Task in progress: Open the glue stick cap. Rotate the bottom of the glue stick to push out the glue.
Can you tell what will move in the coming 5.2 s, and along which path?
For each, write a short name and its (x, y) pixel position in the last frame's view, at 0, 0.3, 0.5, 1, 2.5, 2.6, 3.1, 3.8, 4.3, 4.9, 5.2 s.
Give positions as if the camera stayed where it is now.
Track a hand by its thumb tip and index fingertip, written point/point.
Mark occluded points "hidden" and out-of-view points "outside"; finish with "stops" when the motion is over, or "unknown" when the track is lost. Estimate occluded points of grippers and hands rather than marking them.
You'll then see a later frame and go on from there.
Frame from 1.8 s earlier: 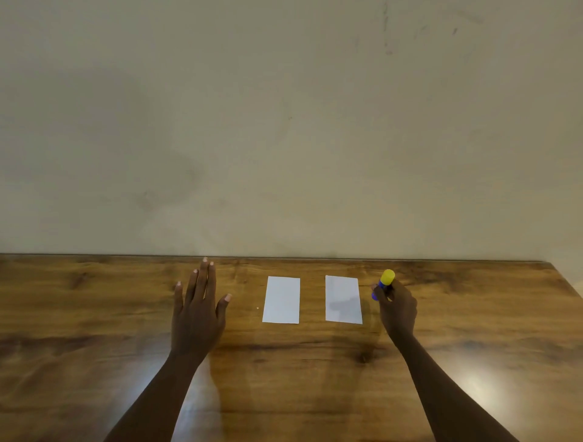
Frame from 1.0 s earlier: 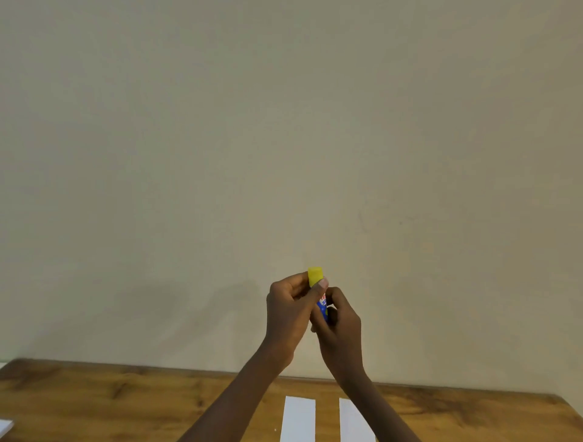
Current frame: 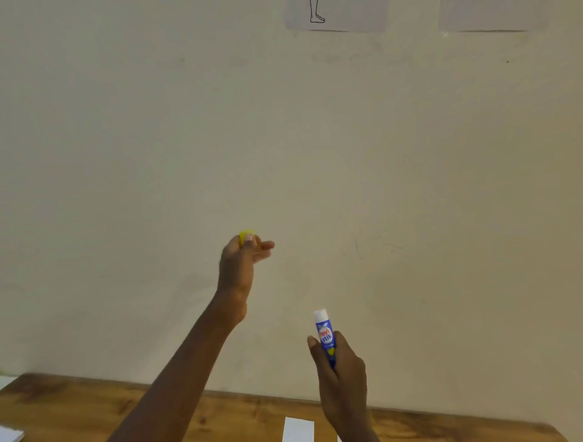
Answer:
blue glue stick: (326, 338) (315, 316) (317, 317) (313, 310) (320, 308) stops
yellow glue stick cap: (246, 237) (279, 287) (280, 287) (278, 281) (288, 275) (285, 277) (288, 280) stops
left hand: (253, 239)/(263, 249) (307, 289)/(296, 294) (317, 294)/(297, 292) (308, 287)/(294, 282) (318, 286)/(302, 284) (315, 285)/(301, 283) (319, 289)/(303, 287) (317, 290)/(301, 291) (317, 289)/(304, 290) stops
right hand: (306, 332)/(316, 351) (293, 322)/(296, 317) (296, 328)/(310, 307) (323, 316)/(316, 297) (331, 313)/(303, 335) (332, 308)/(302, 326) (322, 324)/(314, 323) (335, 322)/(310, 338) (334, 320)/(308, 333) (326, 327)/(306, 334) (324, 326)/(312, 329)

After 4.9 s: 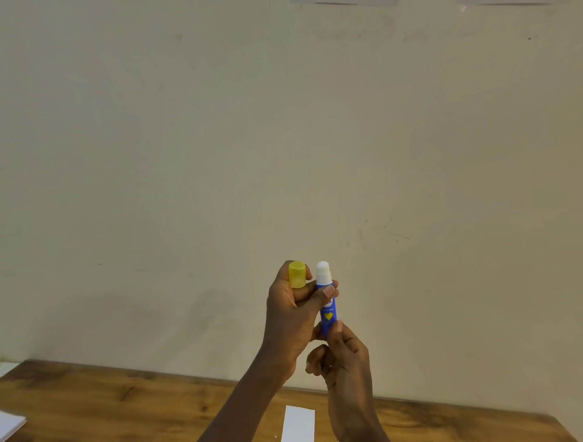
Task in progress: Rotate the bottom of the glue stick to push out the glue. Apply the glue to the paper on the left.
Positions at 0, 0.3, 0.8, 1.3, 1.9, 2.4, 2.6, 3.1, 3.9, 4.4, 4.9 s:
blue glue stick: (327, 304) (325, 302) (325, 305) (328, 308) (325, 311) (320, 341) (326, 384) (303, 418) (303, 425) (300, 436) outside
yellow glue stick cap: (297, 274) (293, 274) (296, 275) (296, 278) (292, 283) (289, 326) (282, 375) outside outside stops
small white paper: (299, 426) (299, 426) (299, 426) (299, 426) (299, 426) (299, 426) (299, 426) (299, 426) outside (291, 438) (291, 438)
left hand: (326, 283)/(311, 284) (323, 281)/(311, 280) (325, 282)/(310, 284) (326, 288)/(309, 286) (322, 293)/(309, 283) (319, 333)/(306, 325) (304, 383)/(292, 378) outside/(265, 435) outside outside outside/(262, 441)
right hand: (330, 319)/(309, 326) (328, 319)/(315, 322) (335, 320)/(315, 328) (341, 320)/(312, 337) (335, 323)/(313, 330) (322, 350)/(323, 336) (320, 381)/(323, 384) (289, 426)/(297, 407) (291, 437)/(295, 417) (287, 441)/(289, 428) outside/(280, 435)

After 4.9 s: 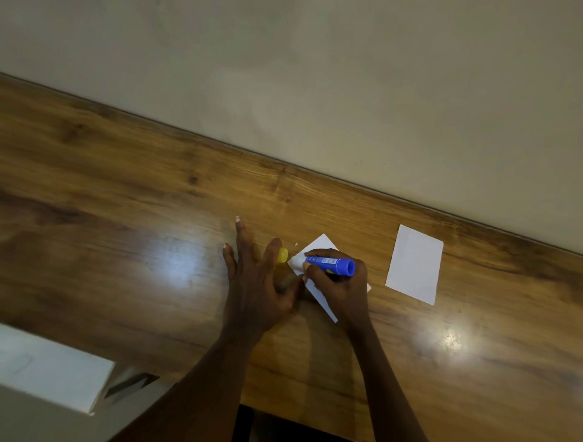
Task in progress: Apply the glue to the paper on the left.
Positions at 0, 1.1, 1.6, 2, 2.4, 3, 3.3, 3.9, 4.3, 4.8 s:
blue glue stick: (325, 265) (351, 244) (331, 271) (335, 255) (338, 261) (322, 260) (354, 244) (345, 270) (332, 272) (325, 247)
small white paper: (324, 277) (324, 277) (320, 266) (320, 265) (324, 265) (324, 265) (324, 265) (324, 265) (314, 261) (317, 269)
left hand: (305, 277)/(278, 241) (304, 277)/(280, 243) (303, 263)/(280, 244) (301, 271)/(280, 242) (304, 273)/(279, 240) (303, 277)/(276, 240) (303, 274)/(276, 240) (303, 273)/(277, 240) (305, 270)/(280, 238) (307, 275)/(283, 236)
right hand: (304, 265)/(306, 255) (336, 239)/(343, 229) (313, 293)/(315, 257) (313, 272)/(312, 243) (313, 254)/(317, 245) (302, 259)/(306, 250) (331, 240)/(339, 234) (328, 269)/(346, 247) (320, 279)/(311, 249) (309, 237)/(307, 225)

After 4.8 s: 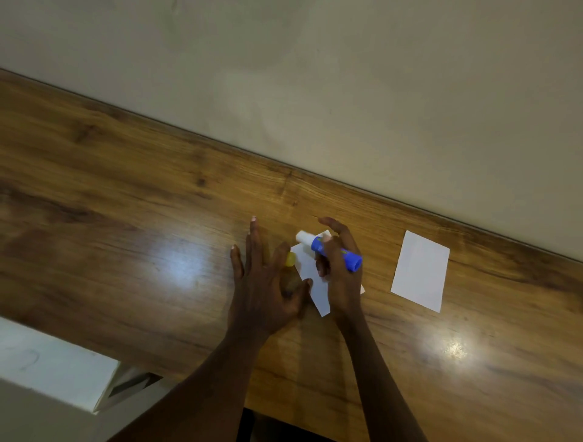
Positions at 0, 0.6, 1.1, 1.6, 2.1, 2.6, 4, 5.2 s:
blue glue stick: (331, 251) (337, 253) (359, 249) (338, 285) (350, 256) (336, 264) (342, 281) (323, 250)
right hand: (315, 240)/(314, 229) (320, 244)/(325, 244) (345, 231)/(353, 227) (314, 293)/(333, 262) (321, 270)/(333, 232) (315, 264)/(318, 259) (318, 289)/(338, 266) (307, 247)/(308, 249)

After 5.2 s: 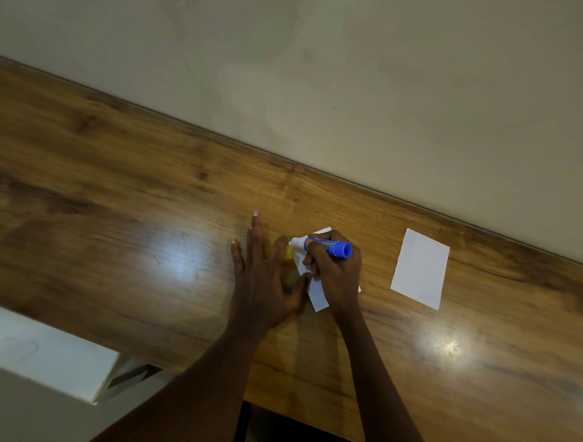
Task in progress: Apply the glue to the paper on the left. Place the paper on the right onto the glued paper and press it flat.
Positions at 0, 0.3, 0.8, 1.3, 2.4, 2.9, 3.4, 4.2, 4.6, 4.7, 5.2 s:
blue glue stick: (324, 246) (321, 246) (357, 234) (339, 282) (333, 291) (498, 356) hidden hidden hidden hidden hidden
yellow glue stick cap: (289, 252) (290, 253) (290, 254) (290, 253) (290, 257) (324, 252) hidden hidden hidden hidden hidden
left hand: (310, 274)/(285, 239) (309, 274)/(287, 239) (308, 274)/(286, 239) (307, 274)/(286, 240) (289, 263)/(287, 251) (331, 252)/(342, 258) unknown
right hand: (308, 242)/(309, 244) (305, 245)/(307, 247) (339, 228)/(344, 230) (316, 302)/(330, 268) (304, 294)/(317, 267) (469, 348)/(513, 330) unknown

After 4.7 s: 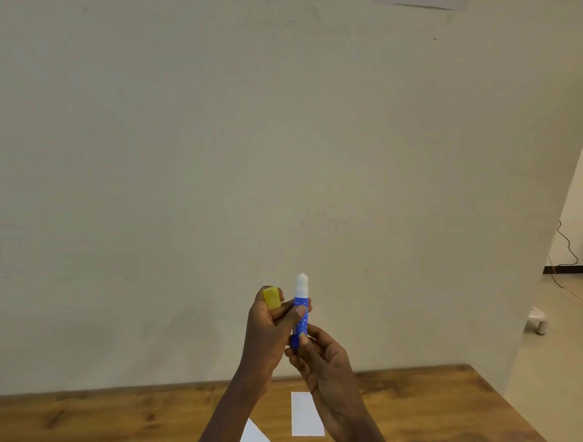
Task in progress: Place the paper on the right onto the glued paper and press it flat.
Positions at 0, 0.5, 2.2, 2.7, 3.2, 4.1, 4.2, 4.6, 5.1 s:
blue glue stick: (301, 314) (397, 339) (406, 421) stops
yellow glue stick cap: (272, 298) (362, 339) (366, 421) stops
small white paper: (306, 415) (306, 415) (306, 415) (306, 409) (300, 406) (304, 402) (302, 401) (282, 417) (266, 440)
left hand: (299, 304)/(285, 306) (371, 339)/(375, 343) (324, 407)/(314, 392) outside/(296, 416) (309, 413)/(293, 398) (300, 422)/(289, 409) (289, 421)/(280, 403) outside/(218, 437) outside
right hand: (300, 336)/(295, 327) (393, 360)/(388, 352) (429, 420)/(427, 397) (300, 420)/(317, 406) (294, 416)/(307, 416) (305, 409)/(309, 408) (304, 410)/(308, 411) (283, 423)/(295, 410) (271, 440)/(277, 425)

